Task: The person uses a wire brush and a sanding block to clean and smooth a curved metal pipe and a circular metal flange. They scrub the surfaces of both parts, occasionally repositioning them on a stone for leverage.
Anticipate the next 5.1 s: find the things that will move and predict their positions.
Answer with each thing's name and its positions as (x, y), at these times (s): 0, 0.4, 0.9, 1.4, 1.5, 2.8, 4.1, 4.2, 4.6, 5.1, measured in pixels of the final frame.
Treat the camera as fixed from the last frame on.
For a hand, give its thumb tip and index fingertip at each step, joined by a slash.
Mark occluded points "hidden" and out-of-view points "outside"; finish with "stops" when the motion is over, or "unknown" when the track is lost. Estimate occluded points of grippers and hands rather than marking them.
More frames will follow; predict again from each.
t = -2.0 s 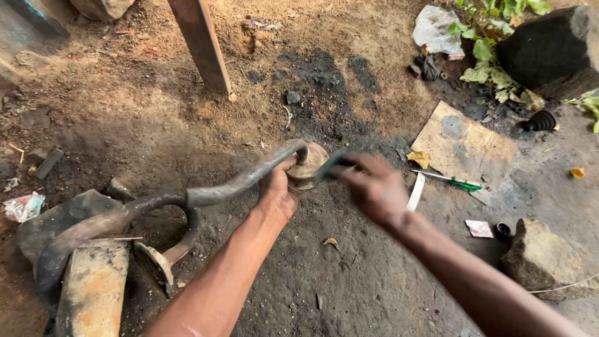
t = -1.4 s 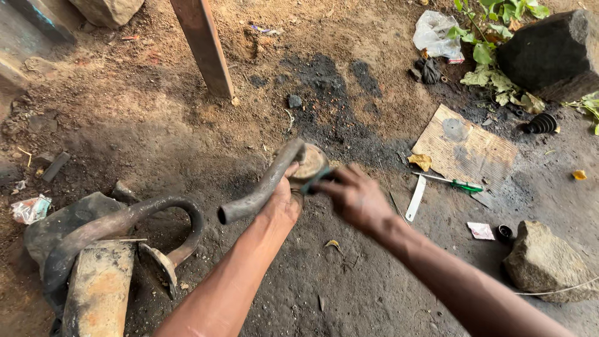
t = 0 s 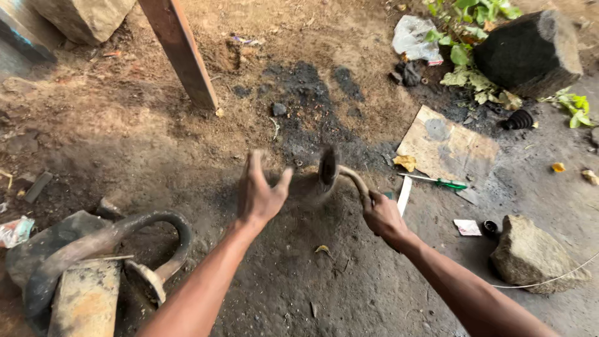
short bent metal pipe with round flange: (354, 178) (347, 193) (357, 191) (349, 192) (349, 196) (317, 179) (340, 151) (336, 132) (350, 135) (360, 103)
pale angular stone: (536, 255) (536, 255) (536, 255) (530, 257) (529, 256) (327, 168) stops
left hand: (287, 170)/(267, 153) (300, 173)/(279, 160) (348, 189)/(317, 161) (337, 182)/(301, 156) (342, 188)/(307, 154) (297, 161)/(275, 152) (270, 148)/(265, 155) (270, 149)/(266, 155) (267, 151)/(263, 157) (272, 153)/(269, 157)
right hand: (362, 189)/(356, 193) (362, 204)/(360, 201) (373, 206)/(366, 203) (500, 251)/(549, 230) (495, 257)/(544, 228) (333, 196)/(339, 178) (373, 152)/(353, 138) (374, 135)/(347, 116) (384, 140)/(365, 124) (385, 135)/(377, 125)

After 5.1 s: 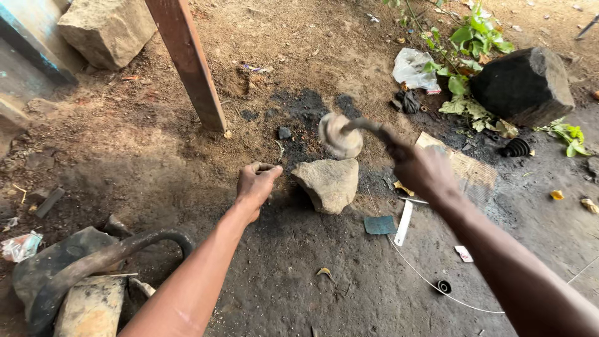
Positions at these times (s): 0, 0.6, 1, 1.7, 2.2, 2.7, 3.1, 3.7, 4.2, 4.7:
short bent metal pipe with round flange: (365, 124) (352, 149) (342, 156) (359, 117) (361, 130) (389, 156) (401, 142) (392, 173) (352, 187) (280, 180)
left hand: (279, 169)/(276, 173) (277, 175)/(275, 177) (287, 175)/(284, 179) (321, 117)/(328, 115) (337, 146)/(343, 140) (284, 142)/(278, 150) (276, 149)/(268, 162) (273, 155)/(265, 163) (209, 171)/(202, 171) (153, 250)/(137, 249)
right hand: (389, 155)/(381, 145) (387, 167)/(377, 159) (374, 174)/(362, 161) (388, 127)/(376, 131) (394, 112)/(371, 132) (429, 136)/(418, 135) (441, 145)/(429, 139) (435, 162)/(426, 157) (391, 175)/(382, 170) (347, 163)/(346, 154)

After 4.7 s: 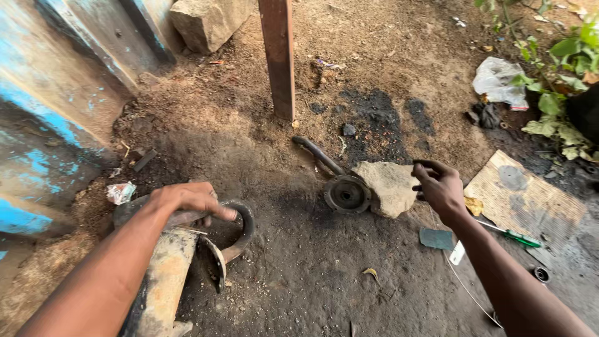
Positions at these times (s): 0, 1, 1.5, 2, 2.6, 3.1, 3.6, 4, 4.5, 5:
short bent metal pipe with round flange: (338, 176) (338, 176) (338, 176) (338, 176) (357, 183) (473, 159) outside outside stops
long curved metal pipe with flared flange: (187, 215) (305, 124) (389, 210) (387, 210) (396, 211) (396, 211) (393, 210) (388, 190) (349, 213) (331, 208)
left hand: (226, 217)/(212, 214) (301, 138)/(304, 115) (391, 205)/(368, 181) (396, 225)/(378, 216) (345, 173)/(348, 171) (455, 163)/(461, 131) (408, 214)/(378, 210) (386, 190)/(370, 197) (349, 196)/(347, 219) (325, 195)/(333, 217)
right hand: (417, 167)/(417, 159) (471, 225)/(467, 219) (484, 239)/(482, 240) (443, 224)/(443, 237) (465, 209)/(469, 208) (477, 185)/(475, 181) outside (559, 269)/(578, 261) (439, 217)/(425, 227) (451, 238)/(451, 239)

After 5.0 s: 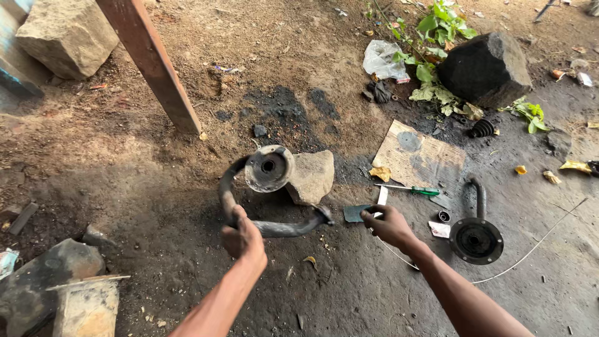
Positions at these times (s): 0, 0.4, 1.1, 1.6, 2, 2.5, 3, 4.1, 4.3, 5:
long curved metal pipe with flared flange: (236, 217) (242, 218) (249, 220) (247, 221) (247, 225) (249, 222) (248, 225) (247, 223) (247, 223) (246, 230)
flat metal scraper blade: (382, 198) (382, 198) (382, 198) (383, 207) (349, 211) (354, 223) (352, 220) (322, 217) (319, 217) (312, 219)
left hand: (234, 204)/(249, 225) (256, 217)/(258, 242) (272, 193)/(260, 156) (257, 189)/(266, 166) (253, 194)/(261, 169) (255, 194)/(264, 167) (262, 189)/(261, 180) (250, 192)/(259, 172) (254, 194)/(260, 173) (256, 195)/(258, 181)
right hand: (362, 213)/(365, 214) (362, 224)/(365, 219) (391, 217)/(399, 205) (377, 219)/(390, 217) (366, 227)/(361, 213) (360, 231)/(362, 229) (363, 229)/(365, 229) (334, 229)/(336, 232) (330, 243)/(331, 241) (321, 237)/(326, 245)

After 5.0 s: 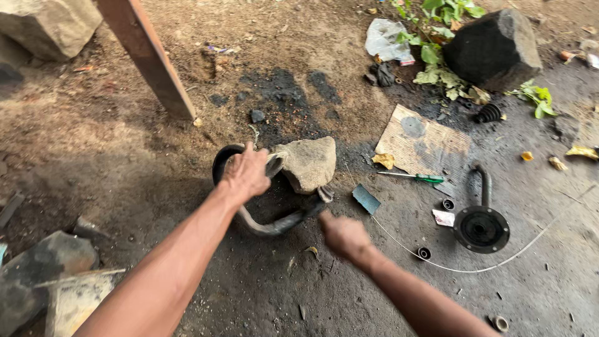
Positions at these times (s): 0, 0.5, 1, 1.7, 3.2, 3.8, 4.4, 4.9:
long curved metal pipe with flared flange: (244, 216) (258, 230) (259, 233) (258, 233) (248, 223) (248, 203) (246, 212) (246, 213)
flat metal scraper blade: (316, 207) (305, 224) (328, 198) (320, 225) (329, 211) (312, 199) (337, 193) (337, 184)
left hand: (254, 178)/(256, 164) (261, 187)/(263, 175) (262, 177)/(263, 173) (261, 191)/(263, 158) (285, 239)/(288, 221) (282, 216)/(283, 217) (296, 219)/(288, 213) (296, 217)/(292, 211)
right hand: (322, 220)/(326, 229) (321, 230)/(331, 237) (330, 217)/(341, 220) (333, 227)/(338, 231) (340, 227)/(347, 232) (335, 212)/(332, 218) (352, 196)/(349, 197) (344, 190)/(357, 197)

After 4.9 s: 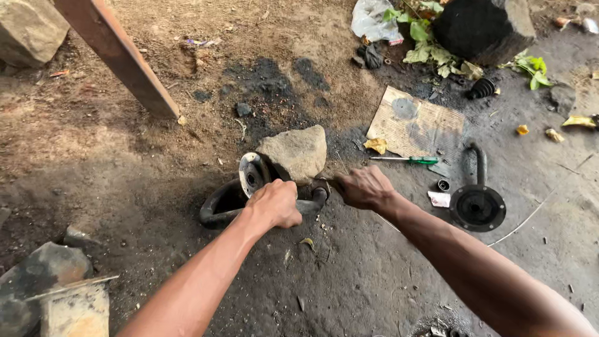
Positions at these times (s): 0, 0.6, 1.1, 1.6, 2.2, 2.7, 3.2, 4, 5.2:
long curved metal pipe with flared flange: (232, 215) (230, 215) (226, 215) (227, 216) (228, 212) (242, 227) (251, 228) (259, 232) (283, 233)
flat metal scraper blade: (326, 179) (318, 175) (315, 186) (309, 154) (349, 137) (307, 170) (275, 177) (340, 151) (364, 147)
left hand: (284, 215)/(280, 209) (284, 215)/(280, 210) (279, 216)/(277, 212) (284, 216)/(282, 210) (273, 200)/(274, 199) (266, 193)/(263, 190) (269, 188)/(267, 189) (279, 193)/(268, 180) (304, 195)/(289, 176)
right hand: (333, 184)/(347, 190) (330, 179)/(340, 180) (323, 188)/(320, 192) (336, 152)/(336, 160) (359, 154)/(361, 153) (315, 176)/(313, 178) (298, 187)/(297, 186) (354, 153)/(358, 159) (379, 160)/(380, 177)

